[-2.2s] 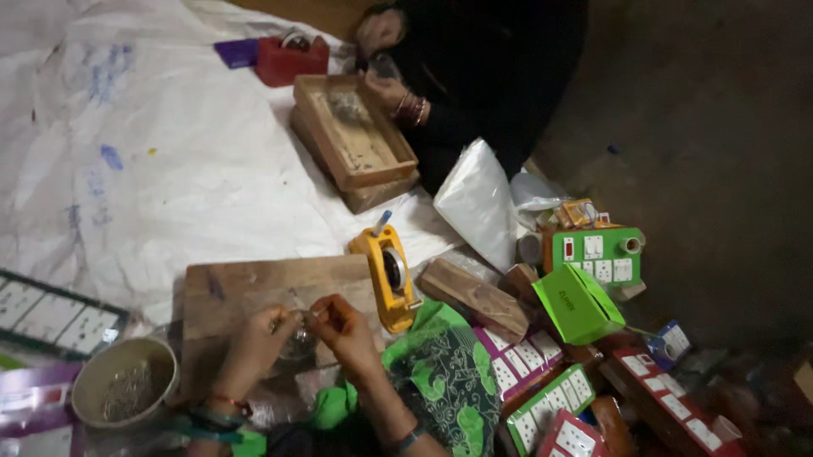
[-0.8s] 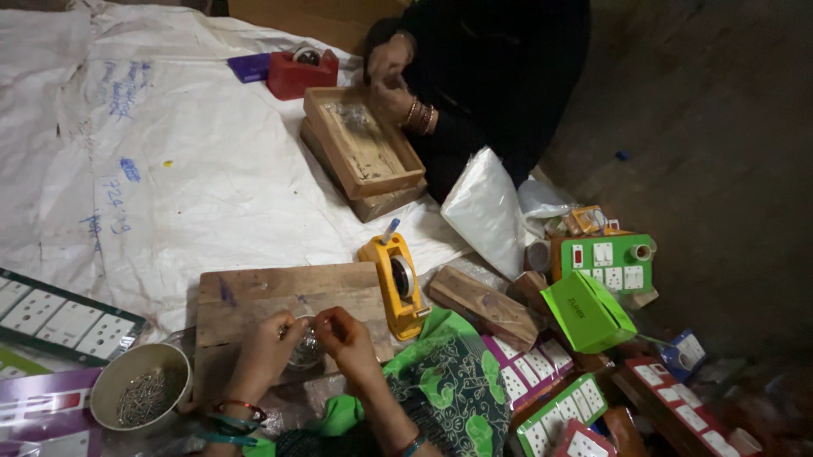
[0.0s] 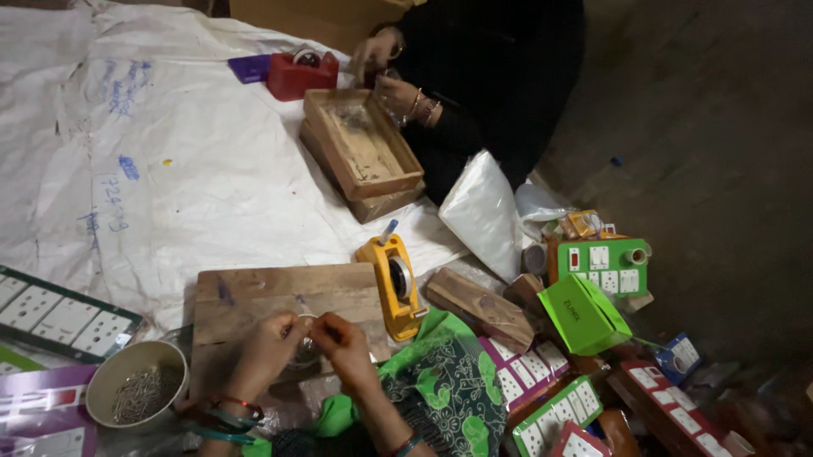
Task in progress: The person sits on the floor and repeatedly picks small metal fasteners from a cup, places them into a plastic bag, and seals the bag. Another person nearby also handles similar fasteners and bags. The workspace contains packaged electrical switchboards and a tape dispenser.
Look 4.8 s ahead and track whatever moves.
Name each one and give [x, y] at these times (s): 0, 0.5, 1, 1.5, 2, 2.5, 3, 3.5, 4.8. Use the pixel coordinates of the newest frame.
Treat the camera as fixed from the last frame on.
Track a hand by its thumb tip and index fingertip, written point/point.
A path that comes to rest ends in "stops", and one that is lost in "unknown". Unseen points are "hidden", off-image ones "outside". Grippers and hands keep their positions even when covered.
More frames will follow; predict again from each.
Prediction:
handful of small metal screws: [287, 330] [300, 351] [322, 345] [313, 340] [304, 334] [333, 330] [327, 321] [326, 323] hidden
left hand: [307, 321]/[300, 330] [313, 322]/[327, 325] [327, 319]/[340, 308] [326, 314]/[341, 310] [333, 329]/[330, 330] [357, 325]/[347, 322] [344, 312]/[339, 314] [338, 314]/[334, 318] [369, 275]/[374, 282]
right hand: [311, 333]/[310, 334] [336, 322]/[328, 319] [333, 327]/[335, 325] [354, 314]/[354, 306] [345, 315]/[341, 321] [363, 304]/[366, 323] [344, 336]/[338, 322] [348, 322]/[343, 314] [396, 282]/[391, 283]

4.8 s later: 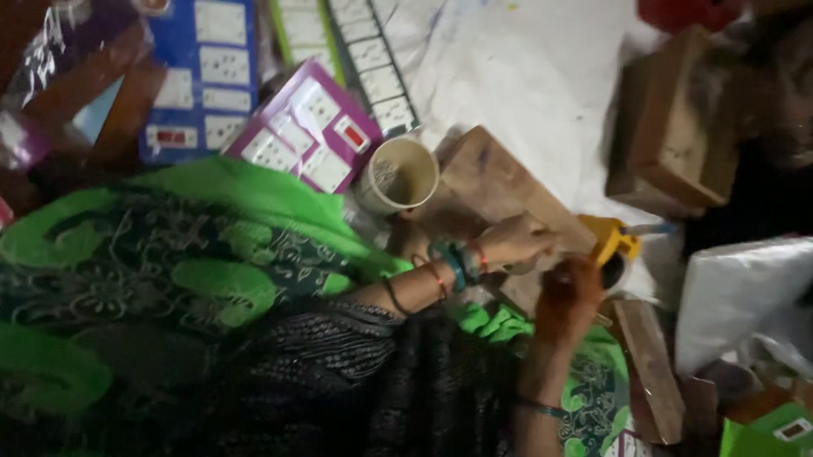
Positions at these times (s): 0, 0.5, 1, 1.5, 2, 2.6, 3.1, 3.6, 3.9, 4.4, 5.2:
handful of small metal screws: hidden hidden [529, 273] [492, 247] [481, 232] [463, 259] [472, 273] [488, 272] [465, 252] [489, 227] [473, 220]
left hand: [564, 238]/[556, 246] [602, 265]/[597, 280] [553, 248]/[550, 267] [513, 225]/[515, 240] [499, 208]/[503, 223] [492, 232]/[495, 253] [507, 243]/[499, 264] [509, 256]/[516, 268] [488, 239]/[483, 249] [510, 231]/[502, 240] [493, 223]/[482, 225]
right hand: [581, 265]/[575, 262] [601, 165]/[546, 164] outside outside [502, 328]/[493, 306] [481, 257]/[484, 253] [486, 272]/[488, 267] [528, 259]/[540, 252] [504, 242]/[507, 241] [514, 249]/[523, 237] [490, 247]/[487, 230]

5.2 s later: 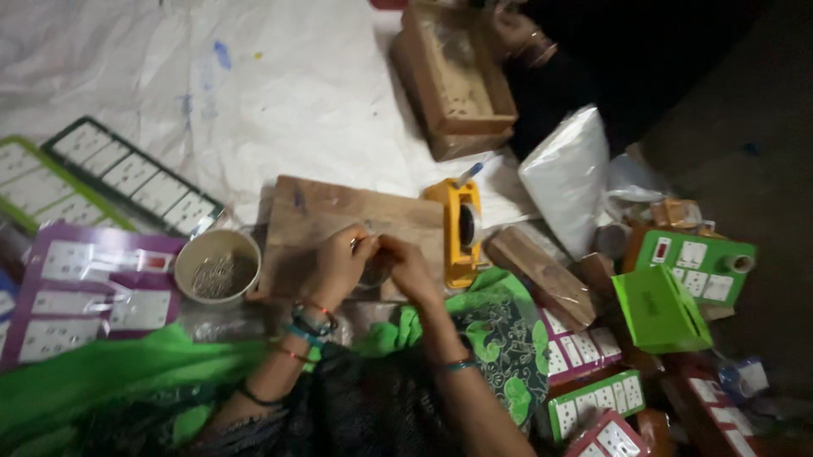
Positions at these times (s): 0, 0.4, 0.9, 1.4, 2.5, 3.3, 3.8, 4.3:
handful of small metal screws: [354, 245] [347, 246] [339, 246] [340, 245] hidden [386, 263] [373, 240] [370, 242]
left hand: [372, 237]/[366, 244] [364, 239]/[362, 241] [359, 236]/[354, 238] [357, 236]/[351, 240] [385, 226]/[392, 252] [396, 239]/[398, 252] [392, 235]/[391, 247] [388, 239]/[382, 251]
right hand: [386, 257]/[373, 245] [379, 259]/[367, 246] [380, 246]/[379, 234] [365, 248]/[369, 239] [379, 258]/[378, 252] [404, 241]/[400, 234] [403, 246]/[402, 235] [391, 247]/[386, 242]

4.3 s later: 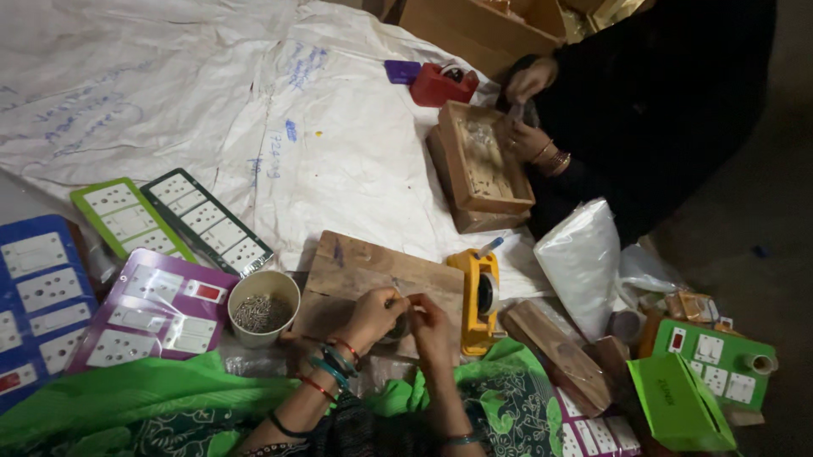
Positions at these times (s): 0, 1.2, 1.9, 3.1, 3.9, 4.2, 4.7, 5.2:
handful of small metal screws: [390, 302] [374, 324] [377, 333] [366, 305] [363, 300] [364, 300] [370, 302] [397, 303]
left hand: [407, 301]/[400, 312] [385, 301]/[396, 314] [390, 296]/[392, 316] [383, 302]/[382, 311] [382, 298]/[378, 306] [383, 298]/[380, 305] [386, 300]/[382, 307] [415, 299]/[409, 300]
right hand: [409, 310]/[405, 304] [418, 304]/[415, 304] [386, 317]/[389, 315] [391, 306]/[394, 303] [393, 311]/[395, 299] [395, 307]/[396, 293] [383, 315]/[381, 302] [425, 311]/[425, 301]

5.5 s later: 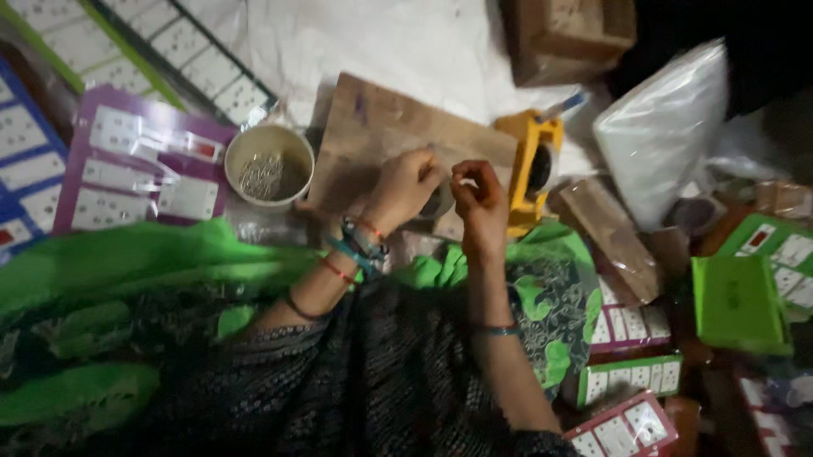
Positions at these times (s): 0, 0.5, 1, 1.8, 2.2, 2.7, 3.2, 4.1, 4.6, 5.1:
handful of small metal screws: [424, 171] [411, 192] [420, 193] [434, 195] [438, 194] [439, 187] [427, 160] [423, 160] [429, 166] [433, 183]
left hand: [442, 169]/[436, 171] [424, 168]/[426, 182] [422, 162]/[433, 177] [454, 159]/[453, 177] [459, 169]/[456, 180] [456, 163]/[454, 177] [450, 159]/[445, 166] [445, 158]/[436, 159] [456, 161]/[450, 174] [452, 153]/[454, 172]
right hand: [453, 186]/[458, 174] [440, 175]/[442, 173] [410, 195]/[409, 187] [459, 172]/[457, 172] [463, 170]/[460, 170] [459, 171]/[453, 172] [457, 172]/[460, 164] [441, 175]/[442, 166] [463, 170]/[462, 169] [435, 187]/[431, 179]

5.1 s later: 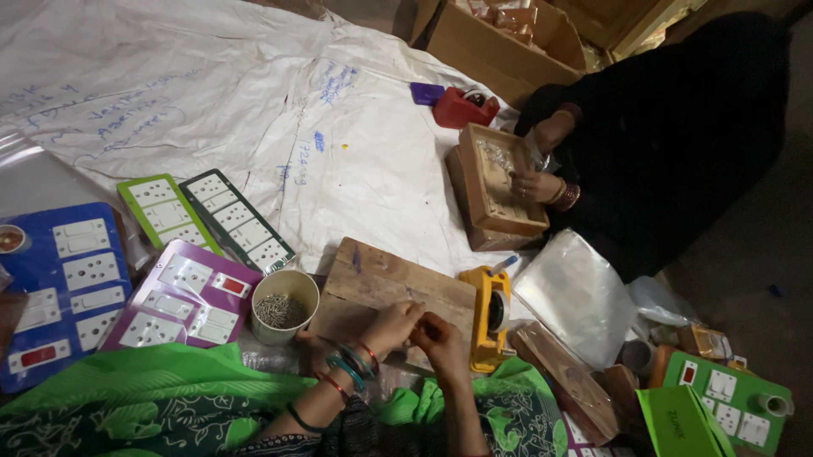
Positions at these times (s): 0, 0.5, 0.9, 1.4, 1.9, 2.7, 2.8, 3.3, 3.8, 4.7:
handful of small metal screws: [411, 327] [413, 343] [417, 337] [404, 342] [408, 317] [411, 314] [409, 313] [397, 318] [393, 317] [392, 313]
left hand: [427, 300]/[429, 317] [428, 305]/[428, 326] [433, 318]/[428, 332] [423, 317]/[418, 331] [430, 316]/[428, 325] [431, 313]/[423, 319] [431, 313]/[421, 320] [417, 320]/[407, 325] [409, 315]/[401, 319] [409, 312]/[398, 316]
right hand: [413, 331]/[410, 324] [420, 327]/[417, 325] [436, 318]/[435, 321] [431, 319]/[428, 320] [441, 328]/[446, 322] [431, 336]/[431, 320] [428, 336]/[428, 321] [419, 331]/[423, 323] [407, 334]/[410, 322] [411, 325]/[414, 317]

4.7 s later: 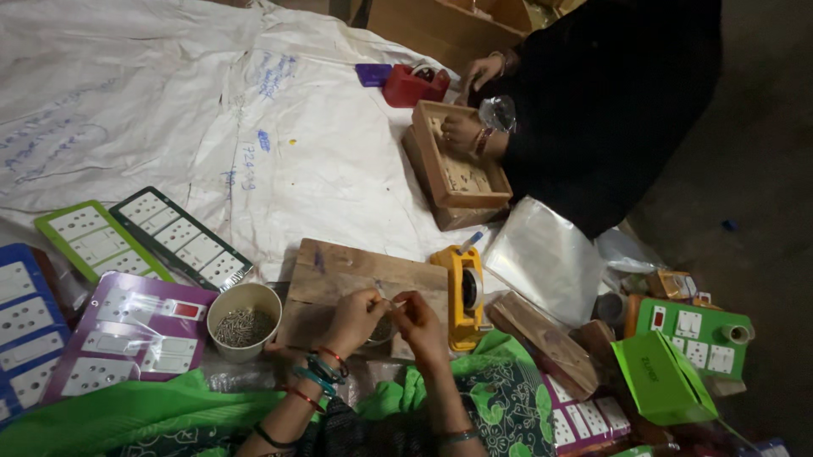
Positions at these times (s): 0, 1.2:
handful of small metal screws: [371, 306] [347, 307]
left hand: [387, 302]/[378, 307] [362, 303]/[356, 305]
right hand: [391, 315]/[393, 306] [370, 308]/[370, 309]

